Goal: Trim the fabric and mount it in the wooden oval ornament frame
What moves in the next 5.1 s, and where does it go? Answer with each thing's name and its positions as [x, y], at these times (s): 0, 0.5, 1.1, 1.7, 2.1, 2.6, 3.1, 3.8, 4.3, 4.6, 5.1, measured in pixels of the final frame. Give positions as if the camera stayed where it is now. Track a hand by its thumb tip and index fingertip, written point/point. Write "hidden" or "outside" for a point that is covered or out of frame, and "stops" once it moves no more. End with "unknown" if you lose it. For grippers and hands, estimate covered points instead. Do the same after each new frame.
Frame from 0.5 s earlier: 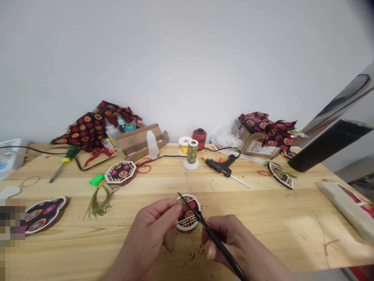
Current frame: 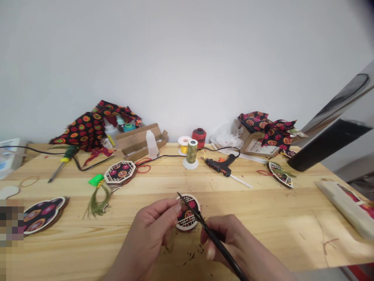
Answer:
black scissors: [209, 231] [209, 230] [209, 230] [210, 227] [206, 236] [243, 221] [281, 211] stops
small olive thread tassel: [171, 226] [171, 227] [171, 227] [167, 229] [173, 229] [166, 228] [154, 219] [153, 224] [153, 223] [155, 225] [158, 227]
left hand: [185, 203]/[190, 207] [183, 204]/[189, 209] [184, 203]/[187, 214] [176, 197]/[178, 202] [180, 194]/[185, 201] [168, 189]/[167, 196] [153, 181]/[152, 188] [154, 184]/[153, 192] [155, 183]/[153, 190] [157, 185]/[156, 192] [158, 186]/[158, 194]
right hand: [204, 251]/[206, 252] [203, 249]/[204, 252] [201, 247]/[202, 253] [204, 241]/[202, 246] [212, 248]/[198, 266] [233, 229]/[244, 232] [280, 215]/[281, 218] [193, 212]/[190, 184] [190, 201]/[191, 177] [224, 246]/[216, 202] [203, 199]/[205, 177]

